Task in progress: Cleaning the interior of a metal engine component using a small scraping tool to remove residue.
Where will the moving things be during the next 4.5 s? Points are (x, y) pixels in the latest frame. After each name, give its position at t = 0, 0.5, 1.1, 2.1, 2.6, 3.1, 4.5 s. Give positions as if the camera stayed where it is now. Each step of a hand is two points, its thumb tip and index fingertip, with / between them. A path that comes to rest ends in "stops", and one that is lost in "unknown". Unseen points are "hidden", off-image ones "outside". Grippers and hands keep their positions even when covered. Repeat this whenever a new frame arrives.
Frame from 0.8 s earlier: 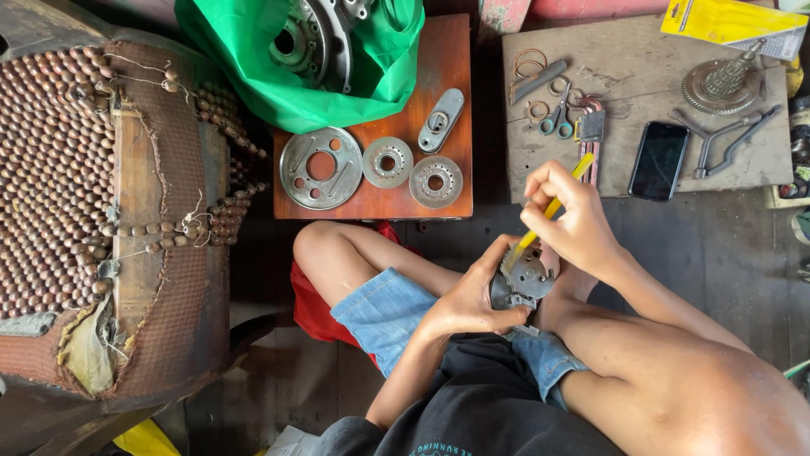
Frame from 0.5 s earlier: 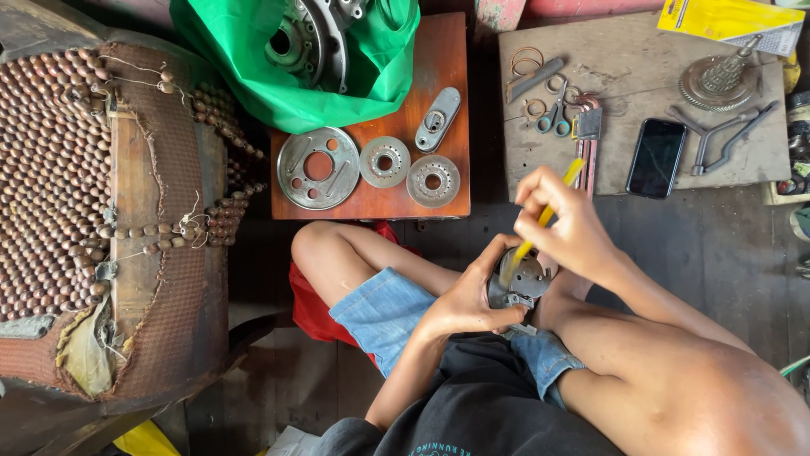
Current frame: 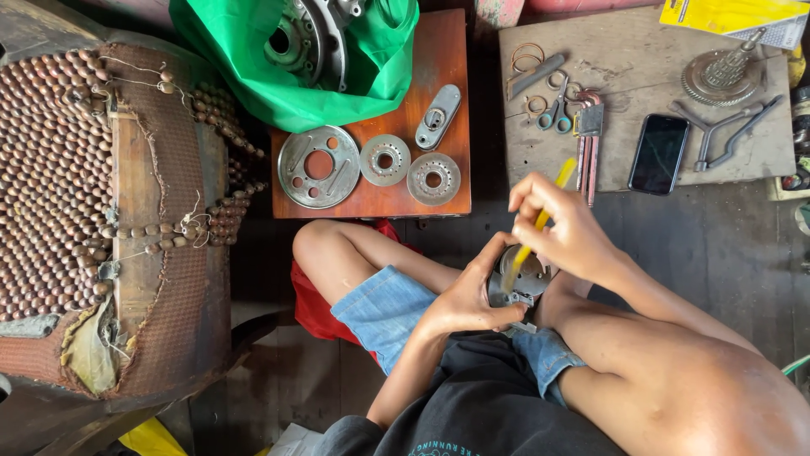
gray metal engine cover: (520, 280) (520, 281) (483, 253) (482, 253) (482, 259) (480, 261) (473, 245)
yellow-handled small brush: (539, 224) (538, 226) (572, 178) (555, 239) (548, 249) (558, 227) (551, 221)
left hand: (520, 319)/(529, 259) (521, 321)/(530, 258) (459, 277)/(473, 215) (471, 278)/(482, 199) (458, 277)/(484, 206) (468, 274)/(480, 209) (458, 248)/(489, 202)
right hand: (519, 228)/(512, 212) (519, 228)/(513, 213) (606, 153)/(571, 164) (550, 249)/(543, 232) (542, 266)/(540, 259) (548, 235)/(543, 231) (541, 234)/(527, 235)

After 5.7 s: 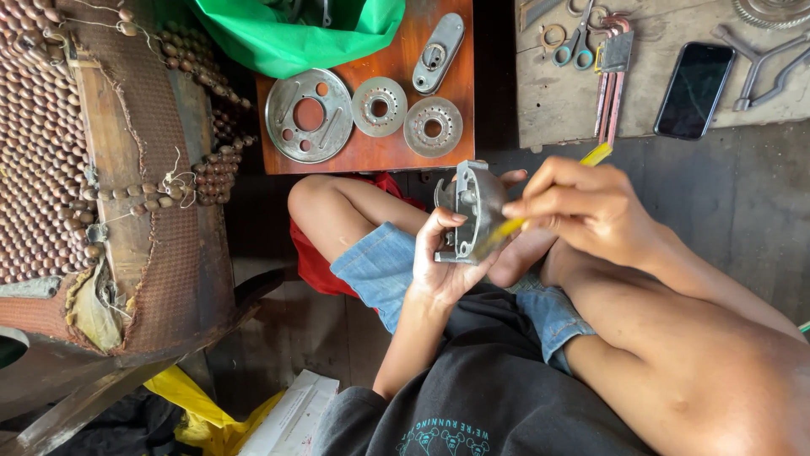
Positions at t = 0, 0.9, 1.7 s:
yellow-handled small brush: (542, 203) (587, 103) (571, 94)
left hand: (458, 220)/(488, 165) (446, 202)/(489, 173) (444, 196)/(488, 166)
right hand: (528, 221)/(511, 213) (579, 97)/(577, 86) (552, 116)/(565, 92)

